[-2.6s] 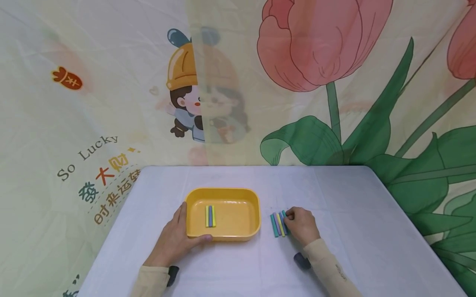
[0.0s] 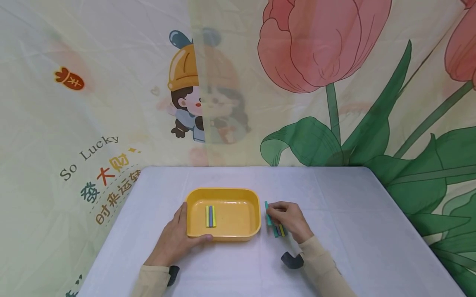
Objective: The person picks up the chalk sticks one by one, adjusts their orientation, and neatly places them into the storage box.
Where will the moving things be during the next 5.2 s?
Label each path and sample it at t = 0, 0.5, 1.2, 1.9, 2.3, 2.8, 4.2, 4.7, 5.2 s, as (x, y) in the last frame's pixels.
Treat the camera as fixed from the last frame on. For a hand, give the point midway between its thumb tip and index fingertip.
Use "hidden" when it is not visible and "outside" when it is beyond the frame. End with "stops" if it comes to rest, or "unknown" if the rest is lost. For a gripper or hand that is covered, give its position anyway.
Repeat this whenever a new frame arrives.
green chalk stick: (268, 213) (258, 209) (238, 204) (225, 201) (221, 203) (216, 210) (217, 217) stops
right hand: (265, 209) (255, 205) (237, 200) (223, 197) (219, 200) (214, 207) (215, 214) (218, 212) (234, 211)

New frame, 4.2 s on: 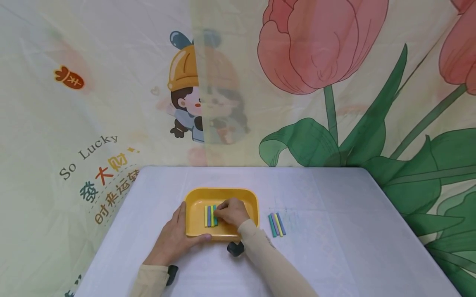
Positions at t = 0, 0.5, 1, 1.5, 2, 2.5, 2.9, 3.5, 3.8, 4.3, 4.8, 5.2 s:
blue chalk stick: (281, 224) (281, 224) (281, 224) (281, 224) (281, 224) (285, 224) (283, 223) (282, 222) (281, 222) (281, 222) (277, 220) (272, 217)
right hand: (214, 214) (217, 211) (233, 210) (269, 209) (283, 218) (281, 221) (279, 220) (277, 220) (277, 219) (277, 219) (275, 216) (270, 212)

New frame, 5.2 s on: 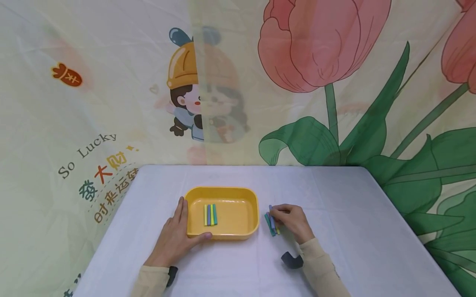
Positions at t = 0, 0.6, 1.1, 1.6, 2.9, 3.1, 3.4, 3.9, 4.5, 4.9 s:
blue chalk stick: (272, 217) (260, 211) (248, 205) (239, 204) (221, 209) (219, 211) stops
right hand: (270, 211) (257, 206) (245, 199) (236, 197) (218, 204) (216, 206) (215, 208) (215, 209) (215, 211) (219, 209)

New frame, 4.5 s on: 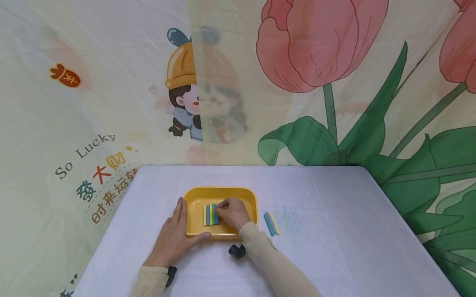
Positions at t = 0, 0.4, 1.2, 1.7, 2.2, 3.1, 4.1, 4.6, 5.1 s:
yellow chalk stick: (274, 223) (274, 223) (274, 223) (274, 223) (274, 223) (272, 221) (273, 221) (269, 218) (263, 215)
right hand: (214, 211) (218, 209) (261, 201) (274, 215) (272, 219) (268, 219) (270, 218) (266, 213) (260, 207)

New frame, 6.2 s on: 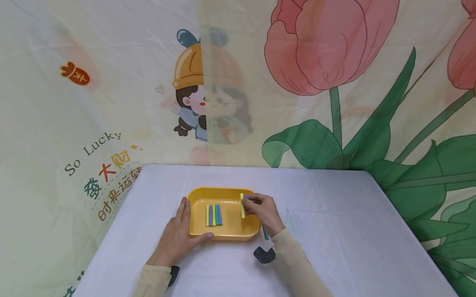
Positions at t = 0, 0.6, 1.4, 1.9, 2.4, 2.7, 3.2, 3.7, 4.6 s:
yellow chalk stick: (242, 205) (235, 204) (228, 206) (224, 214) stops
right hand: (241, 200) (233, 198) (226, 201) (222, 209) (221, 210) (220, 211) (222, 212) (226, 212) (262, 207)

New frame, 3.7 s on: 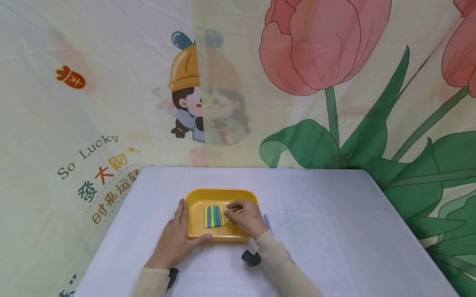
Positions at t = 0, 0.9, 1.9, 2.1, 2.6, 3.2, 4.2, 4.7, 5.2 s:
purple chalk stick: (268, 223) (268, 223) (269, 225) (269, 225) (269, 225) (270, 225) (273, 199) (259, 195) (245, 197)
right hand: (224, 213) (259, 207) (267, 220) (267, 222) (266, 223) (267, 223) (270, 195) (257, 191) (241, 194)

